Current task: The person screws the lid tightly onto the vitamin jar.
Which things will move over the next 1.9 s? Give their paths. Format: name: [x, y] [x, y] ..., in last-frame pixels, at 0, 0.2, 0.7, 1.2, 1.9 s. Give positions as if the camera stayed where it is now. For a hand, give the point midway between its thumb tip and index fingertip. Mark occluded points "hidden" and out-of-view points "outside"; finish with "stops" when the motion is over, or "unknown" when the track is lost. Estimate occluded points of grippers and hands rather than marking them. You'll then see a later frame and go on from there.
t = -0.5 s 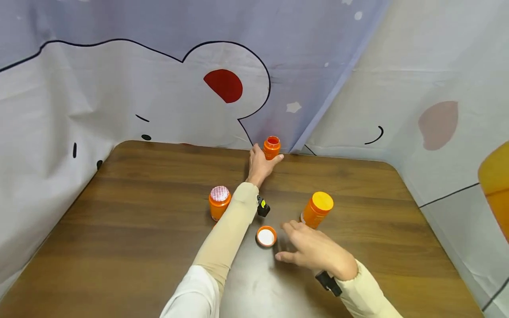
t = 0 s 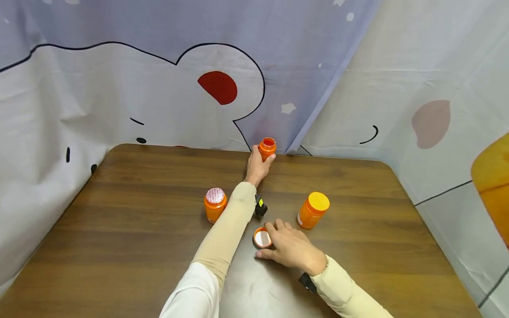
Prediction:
orange vitamin jar: [266, 149] [269, 151] [273, 158] [276, 170] [275, 189]
gray-topped jar lid: [262, 238] [263, 239] [266, 241] [276, 236] [287, 214]
left hand: [267, 151] [269, 152] [273, 160] [275, 171] [274, 189]
right hand: [262, 241] [263, 240] [267, 242] [274, 238] [285, 214]

